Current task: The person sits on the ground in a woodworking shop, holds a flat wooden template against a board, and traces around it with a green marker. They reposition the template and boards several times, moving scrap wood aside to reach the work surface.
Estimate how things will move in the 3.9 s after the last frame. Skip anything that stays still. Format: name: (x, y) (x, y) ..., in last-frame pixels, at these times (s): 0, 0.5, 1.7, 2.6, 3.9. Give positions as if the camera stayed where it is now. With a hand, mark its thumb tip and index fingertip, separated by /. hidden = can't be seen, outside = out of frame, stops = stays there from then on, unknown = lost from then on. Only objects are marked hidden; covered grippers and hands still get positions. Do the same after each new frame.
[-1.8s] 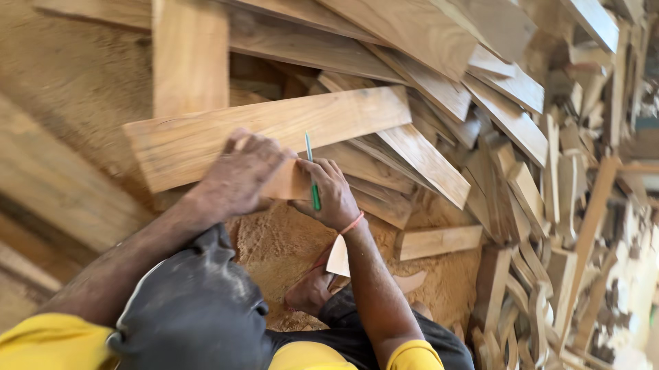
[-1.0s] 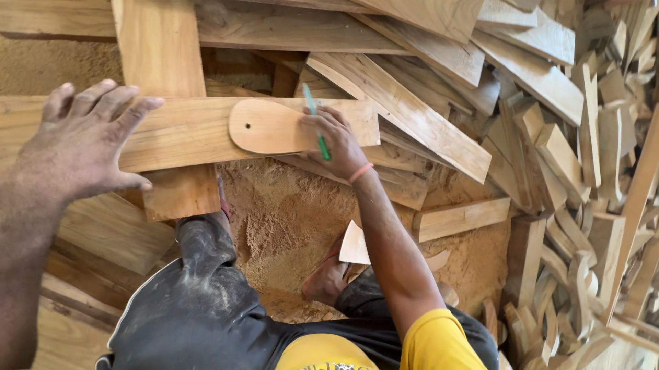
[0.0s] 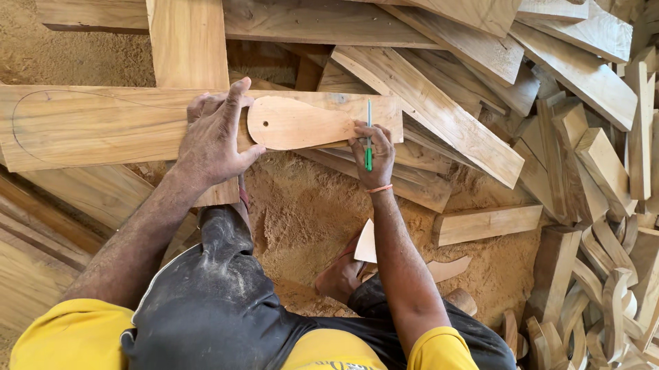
green marker pen: (369, 136) (363, 140) (367, 141) (339, 102) (355, 91)
left hand: (261, 154)/(241, 77) (256, 154)/(257, 132) (268, 155)/(261, 128) (299, 158)/(330, 132) (296, 170)/(327, 132)
right hand: (350, 139)/(357, 131) (345, 140)/(350, 134) (347, 140)/(354, 135) (325, 101)/(318, 91) (332, 93)/(337, 96)

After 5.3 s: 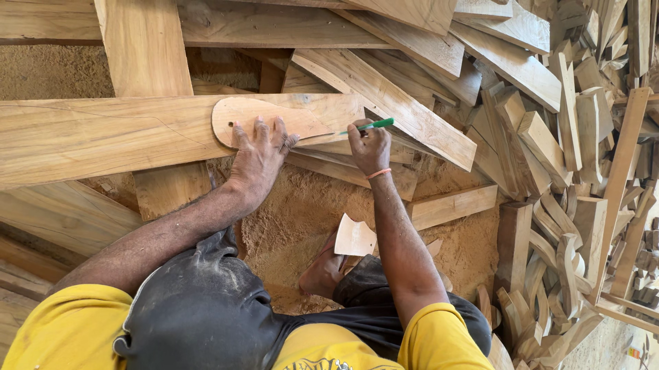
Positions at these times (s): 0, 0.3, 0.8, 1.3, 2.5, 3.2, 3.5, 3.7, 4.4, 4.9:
green marker pen: (367, 126) (366, 135) (314, 148) (284, 149) (307, 146) (378, 130) (363, 133) (359, 131) (348, 139) (307, 161)
rounded wooden template with a hole: (273, 119) (273, 120) (275, 119) (297, 117) (288, 139) (363, 106) (350, 113) (346, 107) (332, 120) (284, 149)
wooden board with traced outline: (154, 132) (154, 132) (154, 132) (154, 132) (154, 132) (166, 113) (90, 146) outside outside (51, 218)
tapered wooden board with a knot: (144, 53) (144, 53) (144, 53) (144, 53) (144, 53) (144, 53) (144, 53) (144, 53) (144, 53) (164, 55)
left hand: (259, 176)/(291, 135) (265, 174)/(293, 134) (268, 168)/(274, 132) (261, 129)/(277, 118) (261, 160)/(273, 119) (244, 153)/(240, 71) (199, 162)/(145, 89) (101, 138)/outside (27, 108)/outside (203, 142)/(190, 141)
right hand: (351, 125)/(352, 129) (352, 130)/(353, 133) (300, 143)/(302, 145) (264, 143)/(268, 144) (283, 155)/(300, 122) (349, 136)/(371, 100) (336, 142)/(358, 104) (330, 137)/(353, 99) (319, 151)/(341, 114) (282, 176)/(302, 136)

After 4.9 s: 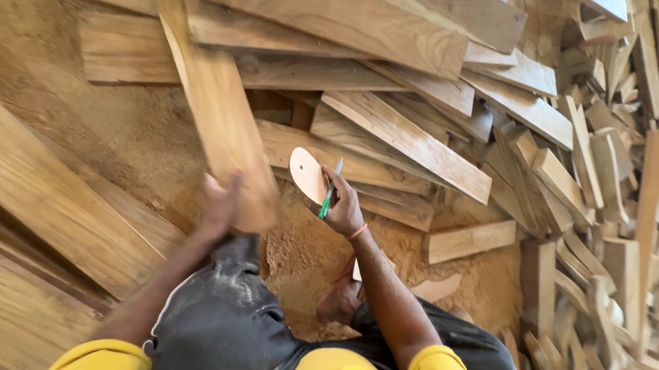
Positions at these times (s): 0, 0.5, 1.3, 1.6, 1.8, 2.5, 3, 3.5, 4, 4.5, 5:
green marker pen: (331, 189) (340, 183) (351, 231) (335, 241) (328, 237) (330, 239) (338, 245) (353, 201) (280, 110) (260, 113) (327, 147)
rounded wooden template with a hole: (310, 178) (322, 166) (295, 186) (291, 183) (286, 177) (287, 178) (286, 182) (294, 181) (300, 184) (303, 183) (299, 179)
tapered wooden board with a knot: (218, 98) (238, 113) (252, 130) (252, 128) (245, 122) stops
left hand: (239, 170)/(227, 169) (304, 211)/(301, 218) (260, 194)/(268, 168) (255, 184)/(259, 165) (250, 178)/(254, 152) (249, 175)/(251, 150) (243, 175)/(242, 155) (290, 199)/(260, 152) (302, 196)/(278, 159) (302, 194)/(283, 159) (275, 191)/(278, 156)
right hand: (307, 203)/(326, 167) (307, 199)/(343, 161) (329, 229)/(344, 223) (321, 235)/(329, 229) (315, 231)/(322, 227) (314, 232)/(321, 232) (329, 234)/(330, 230) (342, 188)/(338, 180) (263, 130)/(263, 126) (252, 134)/(257, 132) (308, 143)/(308, 143)

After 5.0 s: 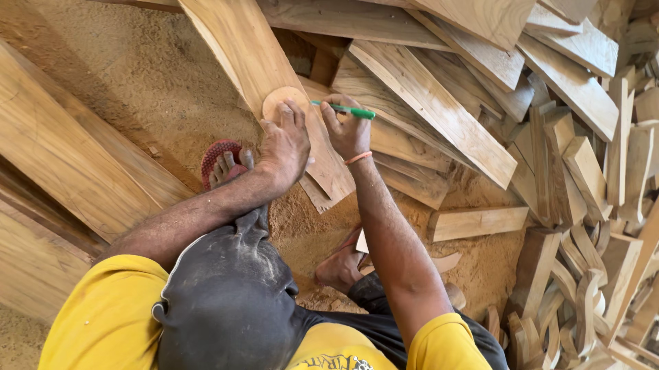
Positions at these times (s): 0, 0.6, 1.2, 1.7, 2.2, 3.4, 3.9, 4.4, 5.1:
green marker pen: (344, 109) (358, 176) (348, 210) (357, 221) (295, 191) (300, 206) (321, 212) (339, 227) (359, 204)
left hand: (280, 151)/(287, 112) (301, 162)/(284, 115) (302, 161)/(282, 117) (304, 161)/(284, 116) (304, 141)/(302, 105) (299, 152)/(301, 112) (294, 149)/(293, 114) (297, 140)/(294, 108) (282, 181)/(309, 119)
right hand: (322, 102)/(323, 101) (341, 170)/(342, 167) (334, 198)/(335, 197) (341, 208)/(341, 209) (282, 186)/(283, 172) (287, 193)/(289, 176) (314, 210)/(315, 193) (328, 222)/(328, 206) (336, 210)/(356, 189)

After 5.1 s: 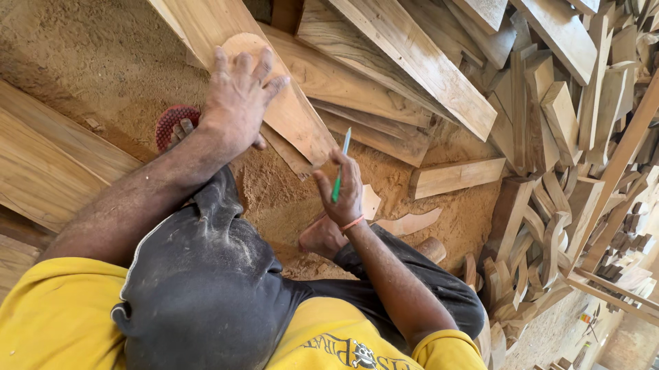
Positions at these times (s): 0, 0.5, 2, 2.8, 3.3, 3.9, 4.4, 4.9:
green marker pen: (341, 164) (331, 140) (377, 173) (330, 119) (325, 96) (335, 91) (340, 112) (334, 102)
rounded wooden template with a hole: (280, 99) (233, 82) (269, 98) (274, 85) (271, 83) (276, 76) stops
tapered wooden board with a knot: (211, 23) (211, 23) (221, 51) (218, 47) (208, 45) (215, 45) stops
left hand: (255, 146)/(279, 73) (202, 115)/(195, 33) (274, 110)/(268, 125) (281, 89)/(270, 95) (279, 81)/(261, 99) (273, 82)/(260, 97) (271, 86)/(260, 102) (270, 84)/(255, 107)
right hand: (317, 173)/(336, 149) (285, 185)/(336, 124) (350, 201)/(379, 156) (284, 142)/(326, 94) (274, 133)/(314, 83) (278, 134)/(330, 76) (292, 128)/(332, 87) (284, 128)/(323, 84)

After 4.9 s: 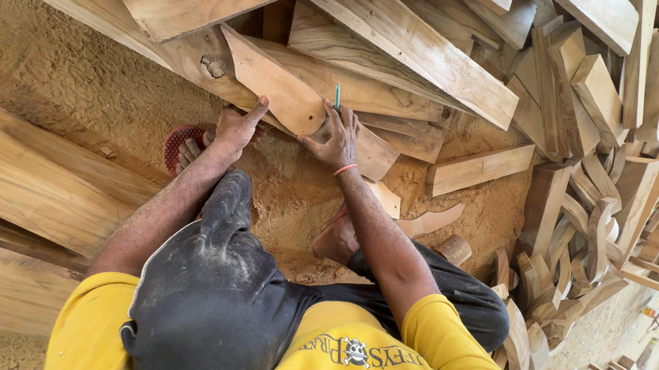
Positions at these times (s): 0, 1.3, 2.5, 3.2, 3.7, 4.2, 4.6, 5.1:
green marker pen: (337, 103) (333, 97) (349, 115) (304, 43) (247, 55) (263, 30) (262, 34) (261, 40)
rounded wooden template with a hole: (275, 84) (271, 82) (270, 86) (278, 75) (259, 70) (272, 71) (284, 71) (268, 55)
wide brown wooden plank: (191, 14) (191, 14) (191, 14) (191, 14) (191, 14) outside outside outside
left hand: (270, 93)/(260, 116) (287, 118)/(278, 80) (273, 125)/(267, 79) (278, 96)/(277, 66) (287, 100)/(292, 75) (281, 111)/(292, 86) (264, 101)/(283, 68) (301, 104)/(295, 86)
right hand: (289, 135)/(324, 87) (289, 133)/(323, 87) (313, 122)/(345, 89) (286, 38)/(278, 33) (240, 58)/(236, 33) outside/(244, 10) unknown

